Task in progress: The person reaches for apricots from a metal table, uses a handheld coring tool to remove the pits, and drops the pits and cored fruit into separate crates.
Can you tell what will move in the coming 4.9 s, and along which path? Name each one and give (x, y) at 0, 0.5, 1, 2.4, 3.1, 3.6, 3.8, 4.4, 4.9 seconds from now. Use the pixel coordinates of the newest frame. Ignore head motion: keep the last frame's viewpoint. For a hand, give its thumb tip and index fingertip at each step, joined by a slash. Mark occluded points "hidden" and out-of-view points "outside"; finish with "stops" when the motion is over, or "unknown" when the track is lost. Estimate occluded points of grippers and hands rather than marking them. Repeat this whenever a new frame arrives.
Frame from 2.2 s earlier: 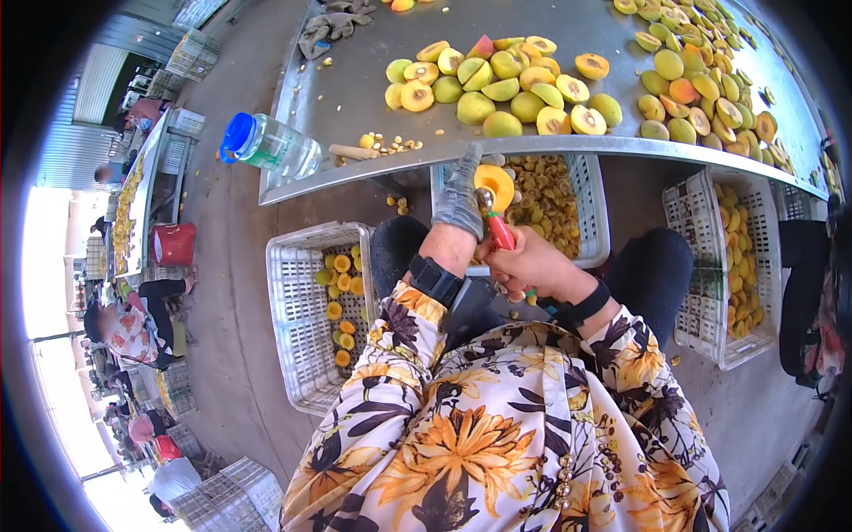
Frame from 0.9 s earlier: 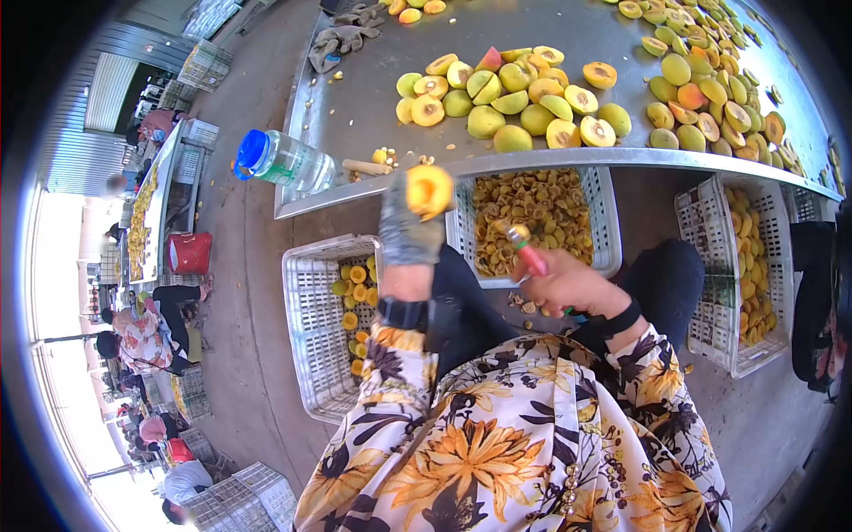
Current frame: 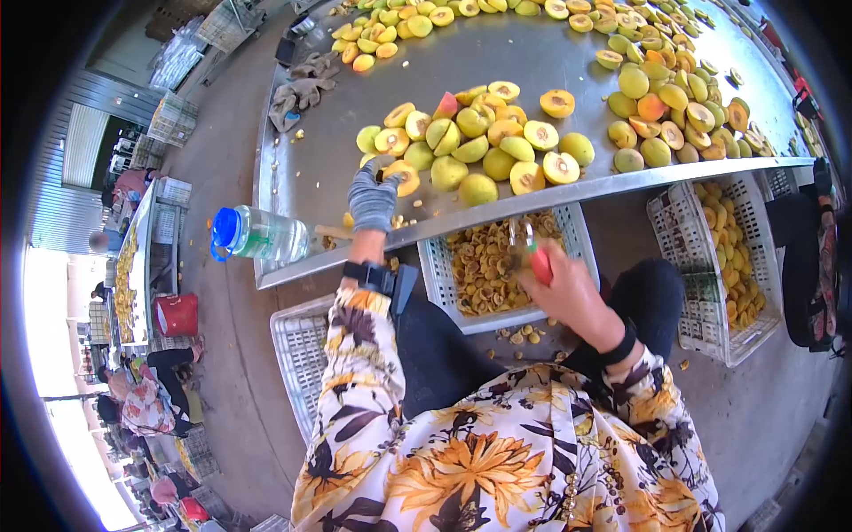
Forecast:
red-handled coring tool: (539, 262) (493, 250) (494, 306) (511, 298) (549, 284) (509, 277) (510, 271) (505, 314) (501, 312)
yellow apricot half: (401, 177) (460, 257) (472, 274) hidden hidden hidden hidden hidden hidden
green-yellow apricot half: (478, 190) (478, 190) (478, 190) (478, 190) (445, 186) (477, 287) (481, 283) (492, 283) (480, 292)
left hand: (401, 172)/(389, 156) (431, 247)/(463, 237) (434, 248)/(458, 240) (352, 273)/(339, 264) (457, 188)/(442, 168) (447, 244)/(489, 259) (451, 270)/(471, 251) (471, 268)/(481, 254) (469, 262)/(481, 264)
right hand: (523, 270)/(537, 246) (469, 258)/(472, 252) (488, 322)/(499, 307) (508, 315)/(516, 308) (534, 295)/(544, 277) (485, 297)/(495, 260) (485, 289)/(496, 273) (497, 326)/(508, 317) (500, 324)/(505, 310)

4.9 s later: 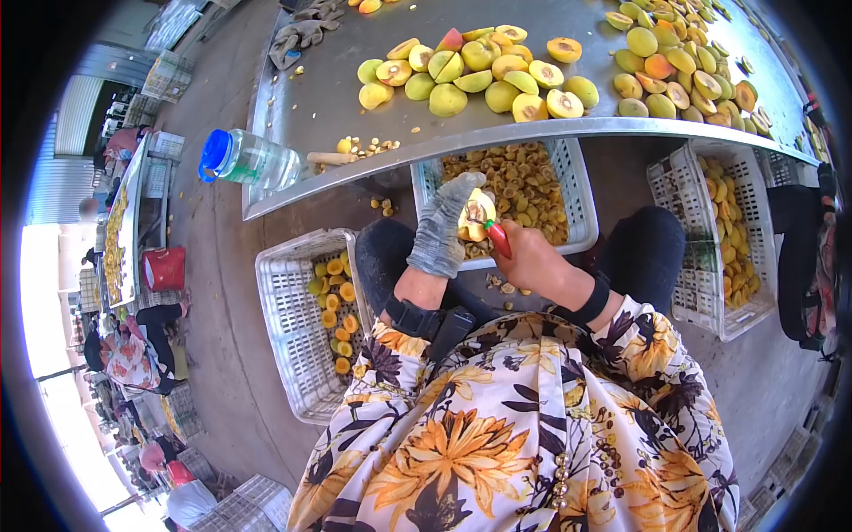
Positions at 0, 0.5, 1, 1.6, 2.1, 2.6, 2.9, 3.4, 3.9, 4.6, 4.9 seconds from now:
red-handled coring tool: (498, 238) (503, 237) (495, 242) (491, 241) (488, 242) (514, 204) (500, 218) (557, 210) (532, 154) (513, 226) (515, 233)
green-yellow apricot half: (477, 213) (494, 203) (482, 215) (484, 202) (482, 206) (333, 239) hidden hidden hidden hidden hidden
green-yellow apricot half: (447, 100) (447, 100) (447, 100) (447, 100) (447, 100) (447, 100) (447, 100) (449, 93) (487, 168) (489, 193) (509, 195)
left hand: (467, 177)/(479, 182) (480, 177)/(486, 173) (484, 181)/(494, 183) (466, 167)/(485, 168) (454, 168)/(478, 171) (308, 212)/(320, 204) (330, 179)/(322, 172) (462, 95)/(438, 76) (477, 144)/(497, 140) (452, 152)/(482, 156) (480, 163)/(496, 158)
right hand: (497, 250)/(502, 236) (503, 247)/(509, 237) (499, 255)/(500, 242) (483, 268)/(484, 267) (477, 270)/(480, 268) (501, 227)/(502, 226) (498, 234)/(508, 232) (551, 219)/(557, 214) (501, 159)/(505, 152) (509, 235)/(519, 224) (513, 231)/(524, 233)

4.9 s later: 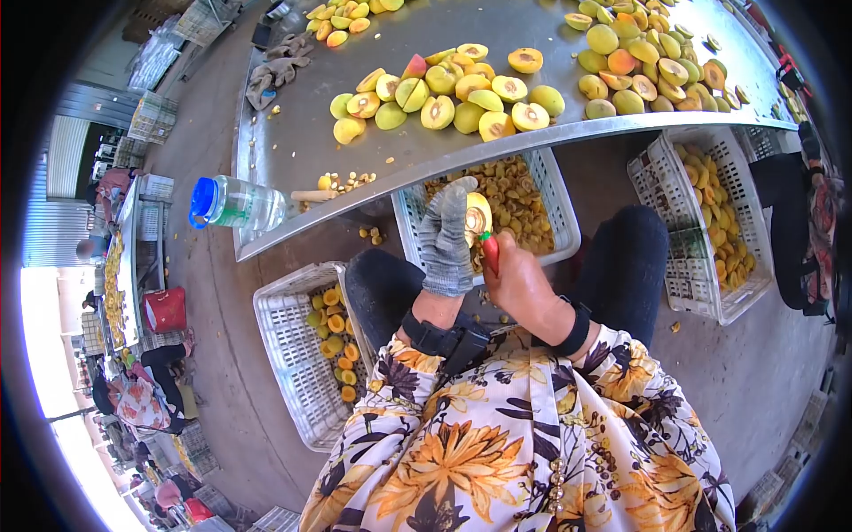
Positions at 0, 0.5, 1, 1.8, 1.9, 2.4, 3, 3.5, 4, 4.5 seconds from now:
red-handled coring tool: (490, 251) (504, 219) (505, 203) (479, 262) (477, 266) (469, 267) (465, 276) (458, 270) (492, 247) (520, 244)
green-yellow apricot half: (477, 217) (455, 218) (463, 209) (457, 239) (457, 243) (454, 241) (449, 251) (448, 239) hidden hidden
left hand: (445, 190)/(462, 182) (423, 165)/(466, 185) (432, 204)/(449, 185) (420, 192)/(450, 194) (432, 184)/(475, 217) (434, 201)/(448, 203) (447, 216)/(457, 214) (423, 199)/(449, 206) (296, 278)/(287, 271) (366, 120)/(346, 104)
right hand: (488, 250)/(499, 250) (485, 238)/(495, 214) (469, 205)/(478, 212) (482, 271)/(485, 257) (481, 279)/(485, 263) (471, 283)/(474, 267) (469, 297)/(465, 292) (456, 298)/(446, 292) (488, 248)/(497, 246) (508, 251)/(521, 240)

